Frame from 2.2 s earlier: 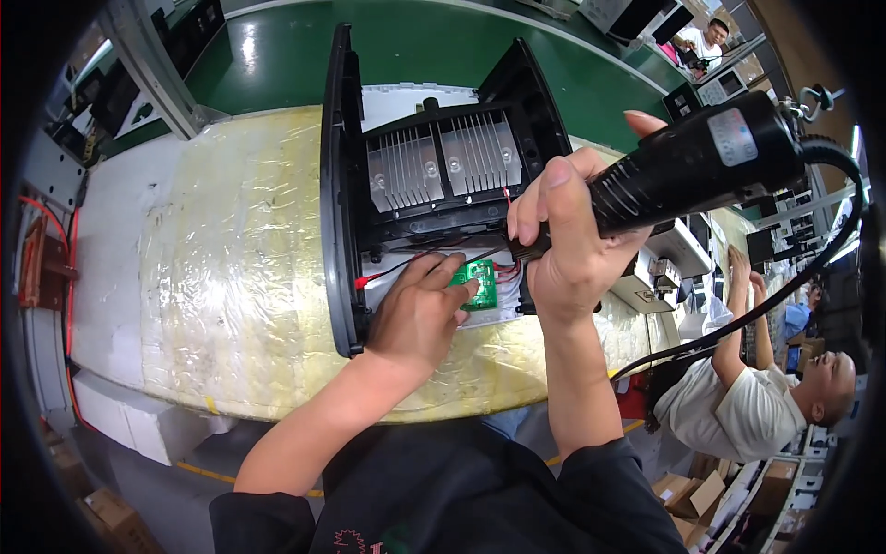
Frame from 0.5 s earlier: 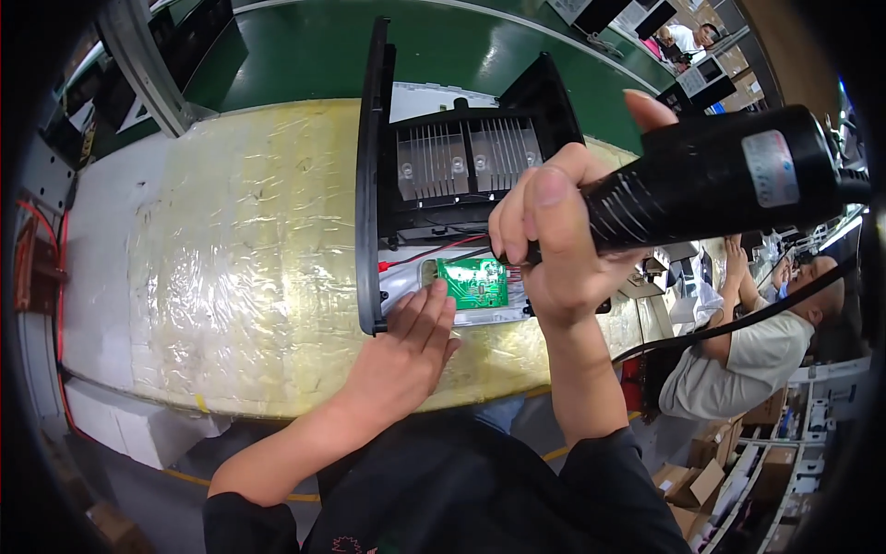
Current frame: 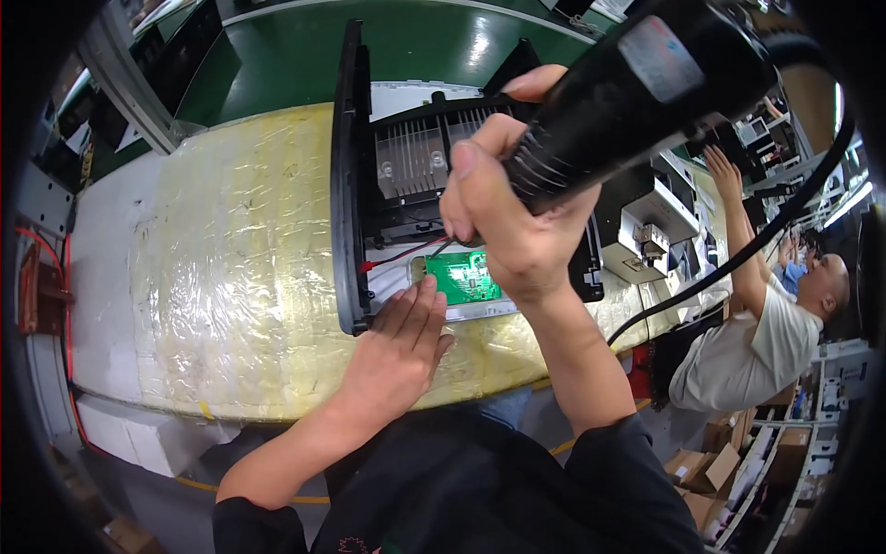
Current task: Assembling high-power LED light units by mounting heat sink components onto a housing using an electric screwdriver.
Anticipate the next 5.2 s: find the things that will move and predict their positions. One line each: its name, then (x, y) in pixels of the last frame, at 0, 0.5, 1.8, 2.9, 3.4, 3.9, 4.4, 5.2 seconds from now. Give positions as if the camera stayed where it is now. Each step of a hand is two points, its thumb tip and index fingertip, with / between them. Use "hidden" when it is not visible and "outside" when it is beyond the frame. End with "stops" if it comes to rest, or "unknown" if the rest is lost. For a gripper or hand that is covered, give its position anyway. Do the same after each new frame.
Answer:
black electric screwdriver: (616, 108) (797, 263) (699, 240) (673, 227) stops
black and white U-shaped housing: (450, 201) (450, 201) (450, 201) (450, 201) (436, 189) (418, 177) (335, 185) (363, 178)
finned heat sink module in black frame: (436, 155) (436, 155) (436, 155) (394, 141) (415, 146) (407, 153) (341, 161) (334, 172)
left hand: (439, 343)/(436, 300) (404, 338)/(401, 293) (441, 336)/(448, 291) (383, 206)/(396, 87) (400, 209)/(426, 86) (392, 221)/(408, 100) (299, 232)/(324, 106) (302, 239)/(327, 120)
right hand: (457, 146)/(513, 75) (792, 225)/(823, 211) (568, 233)/(632, 155) (689, 263)/(725, 271) (506, 191)/(495, 152) (445, 300)/(432, 288) (402, 237)/(413, 197) (404, 190)/(420, 138)

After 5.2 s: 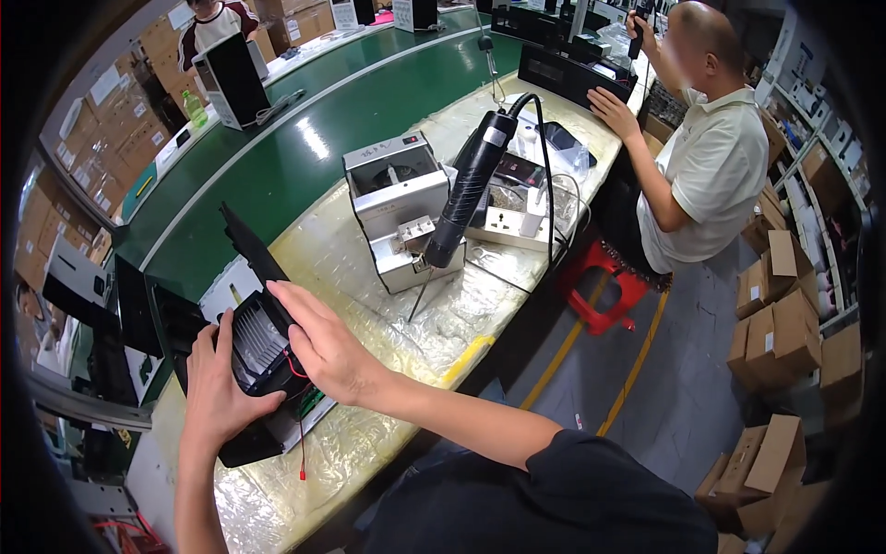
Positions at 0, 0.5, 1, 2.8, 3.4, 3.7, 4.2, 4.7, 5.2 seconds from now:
black and white U-shaped housing: (249, 353) (261, 340) (261, 334) (249, 153) stops
finned heat sink module in black frame: (252, 346) (274, 324) (275, 329) (242, 143) stops
green circuit board: (310, 403) (310, 403) (310, 391) (272, 175) stops
black and white U-shaped housing: (118, 349) (118, 349) (118, 349) (240, 355) (242, 349) (270, 339) (222, 343) (236, 325) (233, 335)
finned heat sink module in black frame: hidden hidden hidden hidden hidden (123, 328) (123, 328) (135, 333) (110, 290)
green circuit board: hidden hidden hidden hidden hidden (130, 393) (130, 393) (130, 393) (153, 367)
left hand: (273, 402)/(224, 313) (315, 363)/(259, 277) (271, 416)/(226, 381) (212, 363)/(230, 342) (273, 335)/(291, 323) (222, 395)/(233, 380) (167, 345)/(152, 342) (165, 328)/(136, 331) (87, 311)/(107, 321)
right hand: (294, 329)/(278, 282) (344, 286)/(325, 243) (403, 296)/(379, 249) (271, 356)/(261, 295) (272, 342)/(268, 297) (322, 329)/(304, 279) (351, 328)/(334, 260) (433, 321)/(405, 249) (380, 295)/(364, 231)

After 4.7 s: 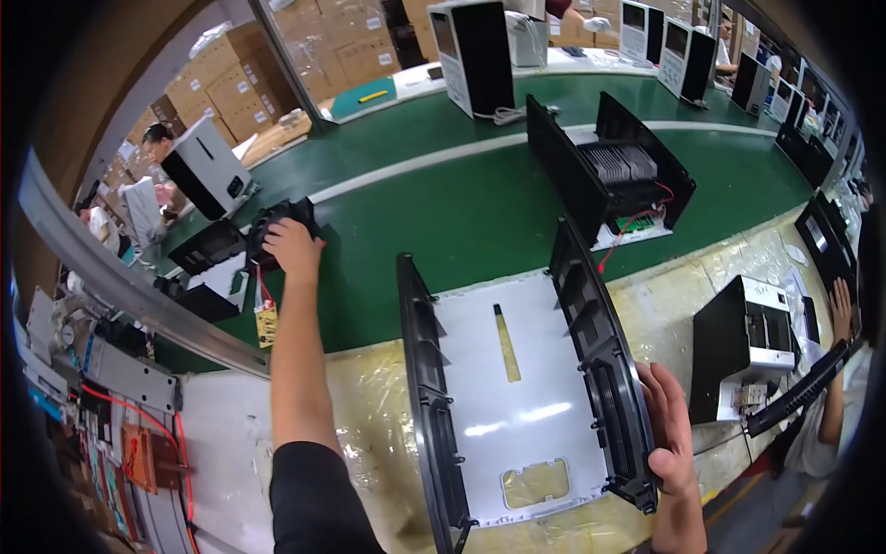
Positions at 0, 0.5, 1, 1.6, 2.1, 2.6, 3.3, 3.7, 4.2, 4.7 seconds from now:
black and white U-shaped housing: (519, 395) (504, 415) stops
finned heat sink module in black frame: (281, 229) (281, 178) (277, 129) hidden (660, 464) (576, 373) (469, 328) (464, 321) (493, 389) (493, 389)
green circuit board: (266, 325) (308, 310) hidden (483, 376) (390, 420) (311, 424) (493, 396) (507, 393) (523, 414) (501, 431)
left hand: (316, 243)/(282, 227) (240, 182)/(258, 203) (129, 250)/(202, 187) (474, 384)/(451, 386) (393, 385)/(357, 376) (315, 382)/(262, 391) (480, 423)/(487, 398) (493, 420)/(499, 395) (513, 439)/(517, 416) (492, 458)/(495, 432)
right hand: (656, 457)/(650, 361) (626, 406)/(630, 323) (372, 236)/outside unknown

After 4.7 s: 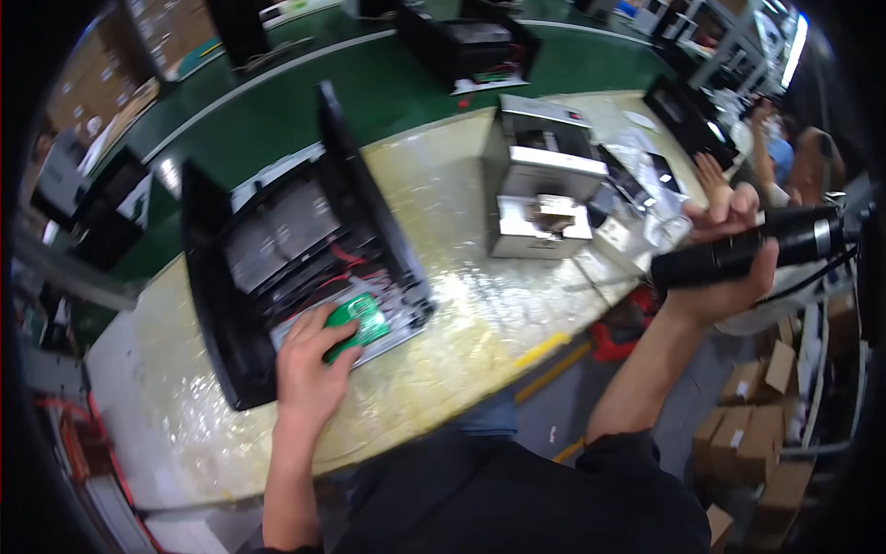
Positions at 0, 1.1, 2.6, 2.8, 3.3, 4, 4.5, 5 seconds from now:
black electric screwdriver: (748, 249) (754, 260) (419, 101) (813, 224) (696, 117) (570, 79) (837, 322) (463, 86)
green circuit board: (356, 324) (369, 322) (353, 334) (353, 333) (387, 317) stops
left hand: (356, 355)/(350, 325) (380, 349)/(376, 324) (358, 350)/(356, 321) (346, 356)/(344, 325) (318, 403)/(309, 364) (293, 384)/(290, 356) (374, 374)/(362, 347) (411, 360)/(398, 332)
right hand: (775, 237)/(744, 200) (779, 160)/(746, 197) (307, 208)/(351, 125) (732, 141)/(755, 80) (612, 133)/(637, 65) (523, 133)/(544, 60) (843, 182)/(759, 297) (308, 213)/(333, 81)

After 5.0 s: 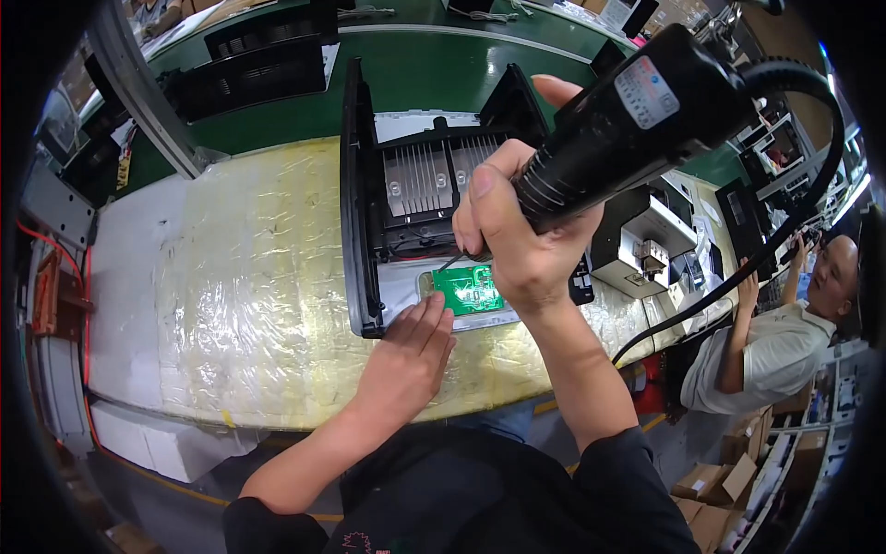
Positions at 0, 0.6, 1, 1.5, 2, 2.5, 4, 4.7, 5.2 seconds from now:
black electric screwdriver: (616, 136) (427, 111) (716, 182) (760, 225) (802, 294) (672, 210) (704, 216) stops
black and white U-shaped housing: (450, 215) (450, 215) (450, 215) (450, 215) (450, 215) (450, 215) (403, 232) (444, 226) (458, 221)
finned heat sink module in black frame: (443, 176) (443, 176) (443, 176) (443, 176) (443, 176) (443, 176) (413, 180) (464, 203) (468, 211)
left hand: (446, 345)/(446, 315) (422, 340)/(425, 311) (394, 342)/(399, 312) (370, 345)/(381, 316) (430, 359)/(430, 319) (447, 344)/(449, 306) (364, 238)/(403, 118) (430, 265)/(464, 135) (435, 274)/(470, 152)
right hand: (479, 170)/(544, 81) (384, 190)/(426, 114) (635, 172)/(667, 121) (704, 214)/(737, 170) (835, 274)/(814, 297) (517, 253)/(528, 207) (465, 219)/(490, 161) (562, 228)/(573, 178) (562, 231)/(554, 181)

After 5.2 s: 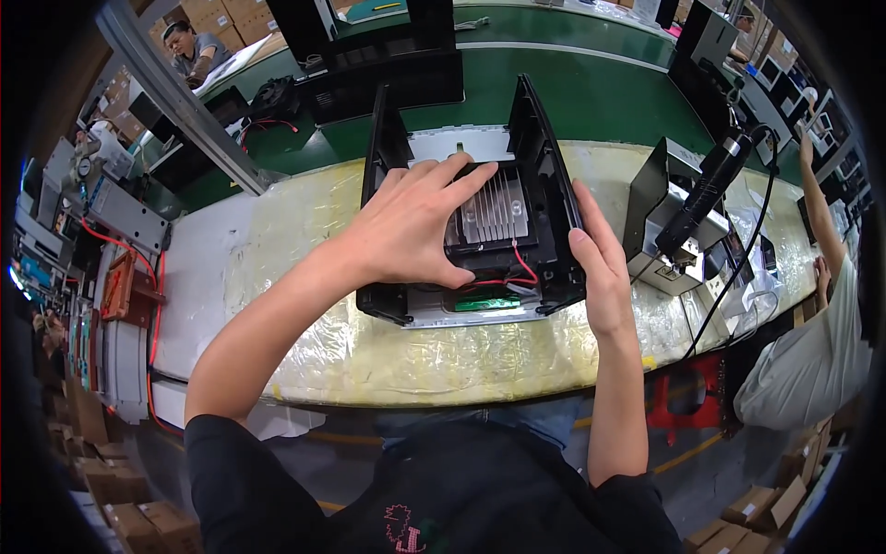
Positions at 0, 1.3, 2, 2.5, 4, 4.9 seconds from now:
black and white U-shaped housing: (468, 222) (543, 137) (585, 77) stops
finned heat sink module in black frame: (464, 211) (547, 128) (590, 67) stops
green circuit board: (487, 301) (538, 195) (599, 113) (599, 113) (599, 113) hidden
black and white U-shaped housing: (381, 76) (381, 76) (433, 159) (365, 187) (362, 192) (428, 189)
smartphone with lit screen: (742, 240) (742, 240) (742, 240) (742, 240) (687, 232) (677, 187)
left hand: (459, 272)/(485, 162) (486, 125)/(478, 103) (364, 220)/(366, 191) (280, 220)/(290, 211) (282, 237)/(284, 220) (293, 224)/(311, 207)
right hand: (577, 232)/(574, 185) (587, 175)/(626, 163) (533, 229)/(536, 206) (725, 232)/(732, 220) (694, 256)/(713, 232) (603, 242)/(690, 197)

